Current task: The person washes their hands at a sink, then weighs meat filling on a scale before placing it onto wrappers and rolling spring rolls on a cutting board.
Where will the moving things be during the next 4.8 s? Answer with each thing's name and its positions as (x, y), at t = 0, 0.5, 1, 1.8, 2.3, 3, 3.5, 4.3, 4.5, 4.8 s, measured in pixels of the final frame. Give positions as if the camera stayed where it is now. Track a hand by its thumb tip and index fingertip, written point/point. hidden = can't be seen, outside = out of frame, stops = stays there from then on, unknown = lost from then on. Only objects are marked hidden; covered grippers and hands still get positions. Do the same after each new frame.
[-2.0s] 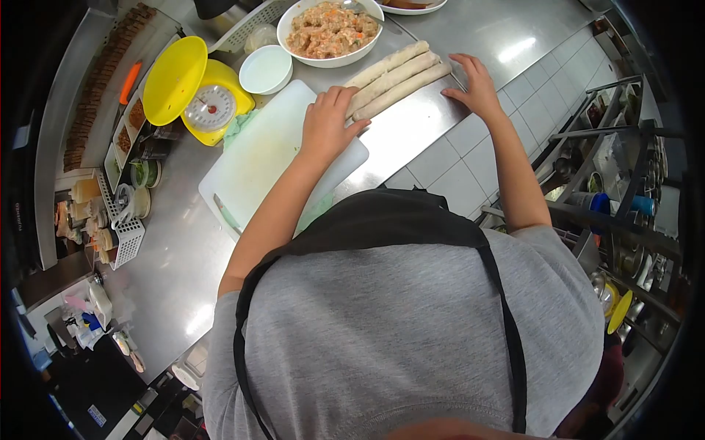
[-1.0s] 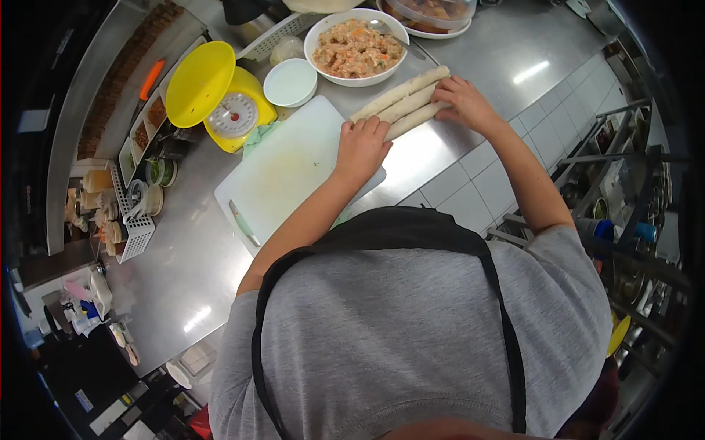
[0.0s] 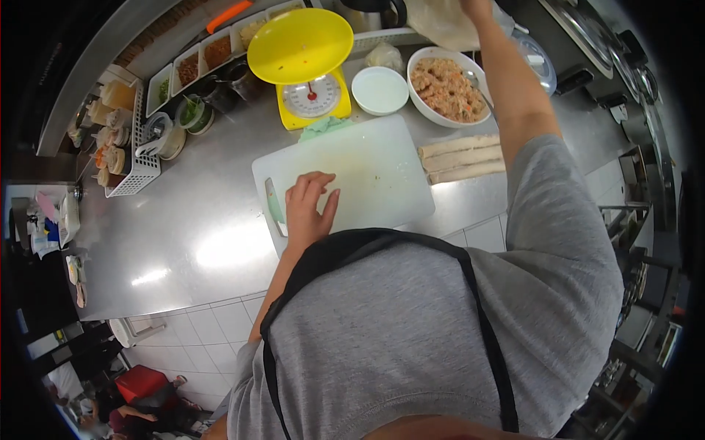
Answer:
round spring roll wrapper: (443, 22) (460, 101) (334, 191) (332, 185) (339, 143) (350, 186) (347, 180) (330, 179) stops
left hand: (337, 192)/(333, 175) (284, 154)/(314, 147) (307, 183)/(310, 164) (280, 180)/(272, 181) (297, 185)/(285, 175) (298, 175)/(281, 165) (299, 176)/(292, 174) (291, 197)/(275, 181) stops
right hand: outside (498, 26)/outside (372, 213)/(352, 204) (367, 138)/(371, 131) (392, 96)/(393, 93) (383, 137)/(384, 126) (381, 121)/(386, 112) (396, 154)/(401, 140) (444, 106)/(455, 96) (477, 91)/(485, 86)

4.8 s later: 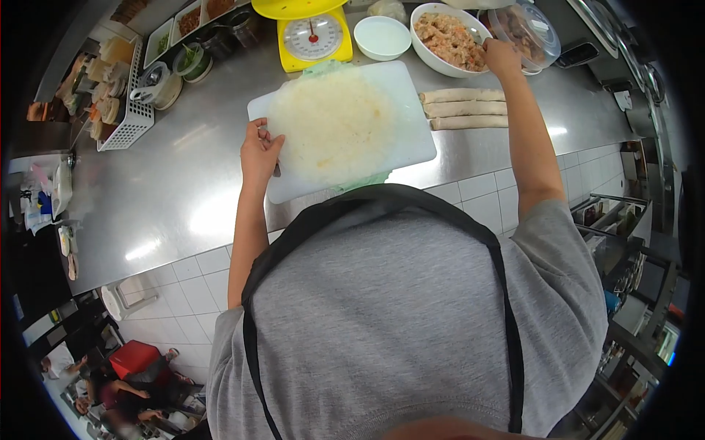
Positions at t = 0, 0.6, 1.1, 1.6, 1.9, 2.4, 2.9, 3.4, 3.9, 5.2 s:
metal spoon: (477, 38) (457, 44) (463, 33) (482, 47) (462, 44) (463, 58) (472, 12) outside outside (472, 51)
portion of meat filling: hidden hidden hidden hidden hidden hidden (455, 2) outside outside outside
left hand: (283, 135)/(267, 119) (416, 51)/(413, 60) (434, 41)/(424, 50) (435, 38)/(426, 48) (436, 36)/(426, 48) (438, 35)/(425, 48) (431, 41)/(430, 50) (383, 62)/(399, 71) (375, 64)/(393, 73) (445, 38)/(437, 55)
right hand: (480, 47)/(488, 44) (481, 44)/(472, 42) (491, 30)/(481, 29) (493, 43)/(486, 41) (484, 41)/(478, 36) (470, 57)/(465, 54) (480, 12)/(479, 11) outside outside (491, 49)/(488, 46)

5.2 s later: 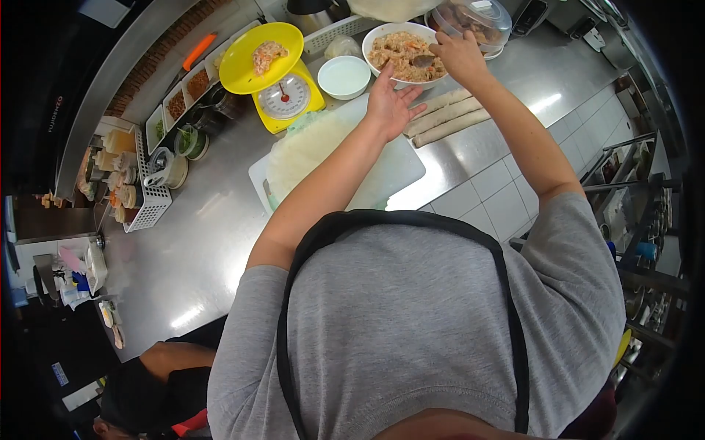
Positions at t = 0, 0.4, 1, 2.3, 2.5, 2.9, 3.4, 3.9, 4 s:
metal spoon: (425, 59) (419, 67) (421, 72) hidden hidden (414, 64) (416, 71) (426, 61) (413, 44)
left hand: (391, 61)/(396, 76) (392, 58)/(396, 75) (391, 59)/(399, 74) (263, 61)/(259, 51) (239, 56)/(234, 45) (308, 56)/(309, 43) (390, 93)/(400, 80) (389, 99)/(399, 72) (375, 83)/(382, 51)
right hand: (441, 50)/(438, 49) (434, 62)/(433, 62) (426, 74)/(427, 76) (320, 6)/(321, 4) (409, 21)/(407, 21) (420, 50)/(419, 51) (425, 56)/(428, 58) (431, 62)/(424, 60) (421, 45)/(416, 43)

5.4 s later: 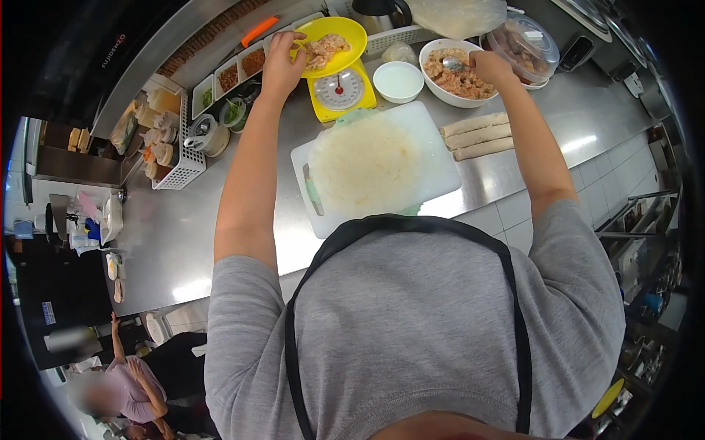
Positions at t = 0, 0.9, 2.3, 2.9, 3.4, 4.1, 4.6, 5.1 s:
portion of meat filling: (325, 49) (315, 58) (367, 171) (368, 172) (367, 171) (382, 163) (389, 166) (391, 162)
left hand: (303, 48)/(304, 35) (262, 122)/(257, 113) (360, 180)/(360, 171) (364, 183)/(348, 154) (356, 178)/(349, 159) (377, 176)/(373, 152) (389, 167)/(386, 158) (394, 163)/(384, 135)
right hand: (480, 65)/(474, 61) (317, 66)/(304, 54) (382, 174)/(376, 169) (376, 171)/(365, 152) (388, 166)/(382, 154) (396, 170)/(383, 154) (400, 158)/(397, 154) (409, 157)/(401, 141)

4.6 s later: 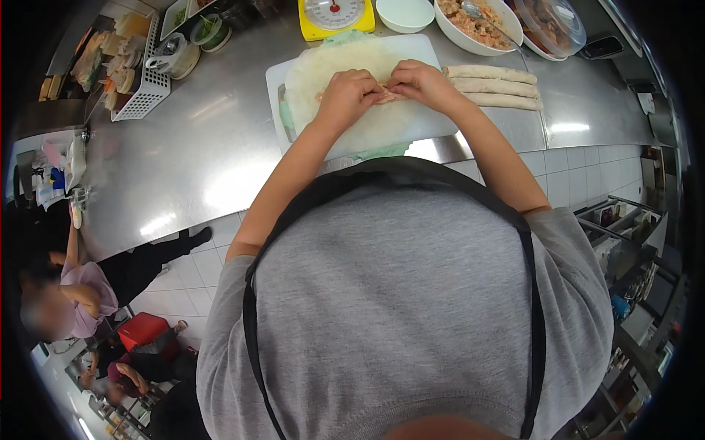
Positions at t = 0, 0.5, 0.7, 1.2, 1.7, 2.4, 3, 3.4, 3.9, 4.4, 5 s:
portion of meat filling: (380, 96) (384, 91) (385, 88) (378, 91) (364, 96) (353, 98) (335, 102) (334, 102) (332, 101) (342, 102) (339, 102)
left hand: (381, 97)/(378, 86) (387, 92)/(382, 60) (401, 100)/(392, 57) (382, 105)/(377, 59) (346, 112)/(337, 70) (336, 108)/(334, 99) (325, 112)/(311, 73) (314, 110)/(305, 82) (311, 112)/(304, 92) (326, 111)/(315, 74) (315, 110)/(309, 105)
right hand: (395, 89)/(391, 83) (405, 89)/(399, 70) (403, 97)/(395, 73) (396, 94)/(391, 76) (399, 94)/(393, 78) (370, 97)/(368, 91) (335, 103)/(327, 89) (331, 109)/(322, 96) (327, 105)/(319, 92) (350, 108)/(343, 91) (355, 102)/(355, 91)

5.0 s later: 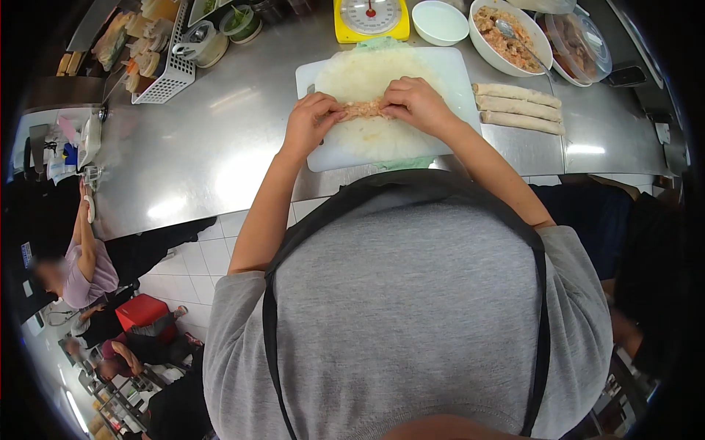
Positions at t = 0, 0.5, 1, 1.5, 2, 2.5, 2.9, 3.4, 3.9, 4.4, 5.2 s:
portion of meat filling: (369, 109) (386, 108) (402, 105) (406, 103) (402, 103) (386, 107) (372, 109) (338, 114) (371, 109) (429, 100) (381, 109)
left hand: (344, 114)/(339, 109) (389, 116)/(385, 73) (406, 116)/(411, 85) (418, 111)/(416, 67) (410, 112)/(412, 74) (352, 121)/(346, 85) (342, 122)/(329, 81) (339, 124)/(324, 80) (336, 118)/(322, 73) (354, 120)/(336, 70) (390, 117)/(381, 60)
right hand: (385, 111)/(386, 100) (400, 114)/(396, 96) (419, 104)/(418, 97) (429, 97)/(431, 86) (428, 110)/(426, 93) (426, 108)/(422, 89) (377, 113)/(375, 94) (341, 113)/(338, 109) (353, 97)/(349, 93) (347, 113)/(343, 110) (391, 107)/(389, 103)

